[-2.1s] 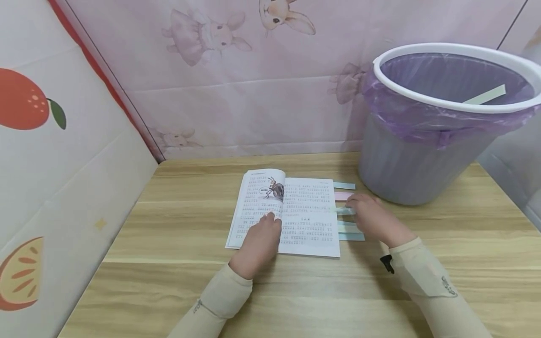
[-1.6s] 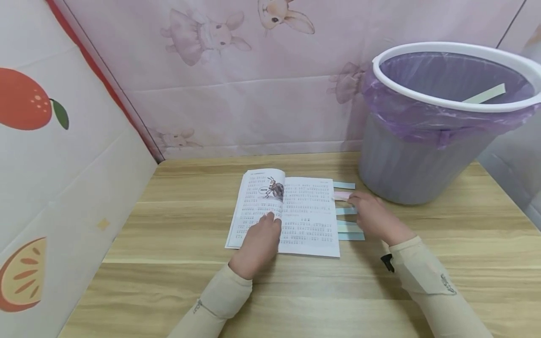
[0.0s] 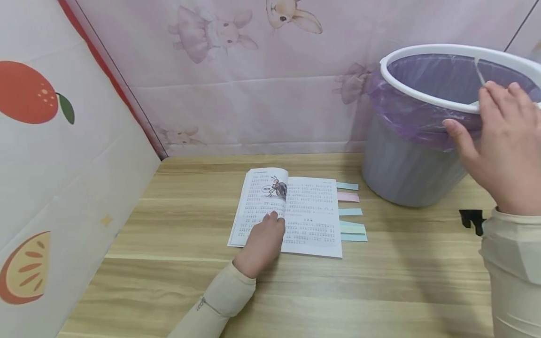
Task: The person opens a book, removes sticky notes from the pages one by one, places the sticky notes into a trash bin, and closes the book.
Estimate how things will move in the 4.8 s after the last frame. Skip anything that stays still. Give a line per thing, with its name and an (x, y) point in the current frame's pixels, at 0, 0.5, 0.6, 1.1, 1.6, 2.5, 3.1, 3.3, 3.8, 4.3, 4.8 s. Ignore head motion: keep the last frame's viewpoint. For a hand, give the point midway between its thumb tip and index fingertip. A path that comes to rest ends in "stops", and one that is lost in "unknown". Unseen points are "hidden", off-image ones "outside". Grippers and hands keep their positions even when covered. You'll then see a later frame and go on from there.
left hand: (275, 230) (275, 231) (275, 231) (275, 230) (275, 229) (275, 228) (275, 228) (275, 228) (283, 237) (289, 240) (279, 227)
right hand: (463, 104) (463, 106) (465, 106) (390, 161) (336, 196) (333, 191) (332, 191) (332, 193) (333, 217) (325, 220) (306, 251)

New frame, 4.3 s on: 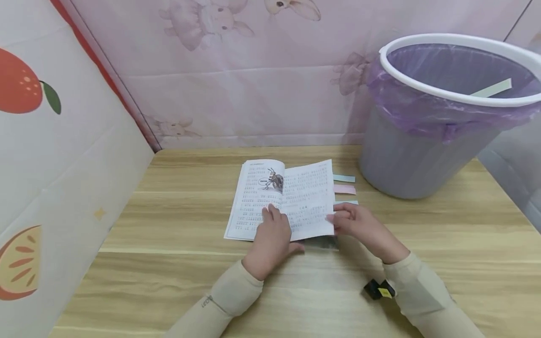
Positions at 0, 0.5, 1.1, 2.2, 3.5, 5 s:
square green sticky note: hidden hidden (312, 211) (312, 211) (309, 206) (319, 192)
left hand: (287, 233) (277, 221) (270, 206) (264, 216) (278, 218) (278, 217)
right hand: (322, 213) (304, 244) (307, 241) (307, 244) (303, 225) (326, 200)

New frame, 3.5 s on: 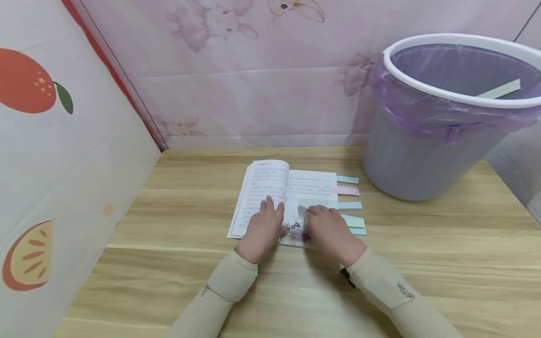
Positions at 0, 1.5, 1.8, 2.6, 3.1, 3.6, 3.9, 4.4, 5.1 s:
square green sticky note: (311, 206) (322, 193) (324, 191) (328, 189) (331, 187) (336, 182) (358, 165) (430, 67) (471, 63)
right hand: (305, 225) (328, 200) (330, 198) (335, 193) (339, 190) (343, 184) (356, 172) (433, 105) (450, 93)

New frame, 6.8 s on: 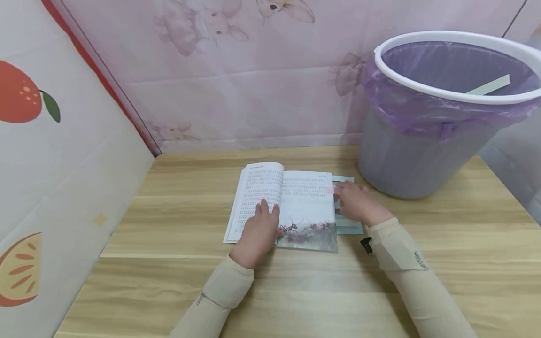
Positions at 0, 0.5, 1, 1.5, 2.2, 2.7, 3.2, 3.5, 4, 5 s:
narrow pink sticky tab: (333, 191) (333, 190) (335, 188) (335, 184) (352, 142) (454, 56) (454, 64) hidden hidden hidden
right hand: (333, 198) (334, 199) (334, 195) (336, 195) (354, 159) (438, 89) (432, 89) (440, 86) (338, 205) (296, 214)

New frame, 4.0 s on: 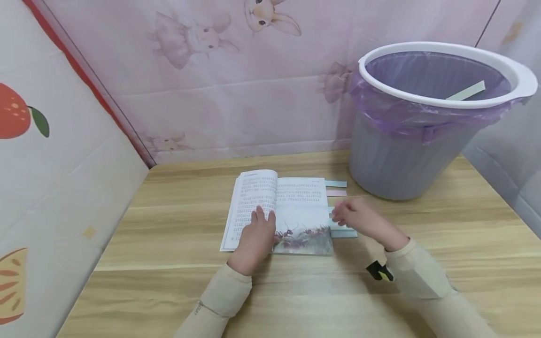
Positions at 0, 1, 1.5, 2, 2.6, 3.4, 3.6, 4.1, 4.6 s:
square yellow sticky note: hidden (311, 205) (311, 205) (311, 205) (309, 203) (309, 199) (309, 198) (311, 194) (319, 191)
left hand: (271, 225) (267, 220) (238, 211) unknown
right hand: (330, 208) (289, 219) (258, 249) (260, 251) (296, 229) (307, 212) (309, 209) (317, 202) (325, 198)

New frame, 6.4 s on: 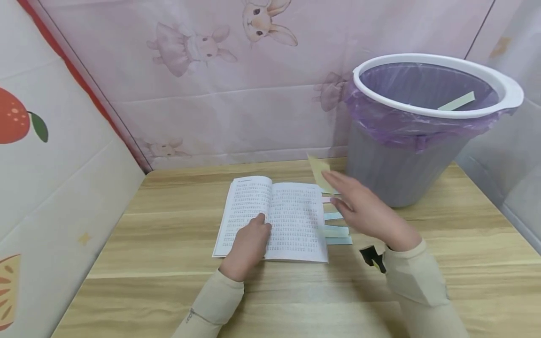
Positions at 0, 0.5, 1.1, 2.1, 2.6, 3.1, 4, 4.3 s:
square yellow sticky note: (322, 175) (444, 67) (434, 89) hidden hidden hidden hidden hidden
narrow green sticky tab: (334, 231) (334, 231) (334, 231) (323, 232) (324, 231) (325, 229) (329, 224) (336, 216)
right hand: (324, 182) (416, 110) (410, 119) (329, 244) (328, 250) (328, 246) (331, 238) (331, 215)

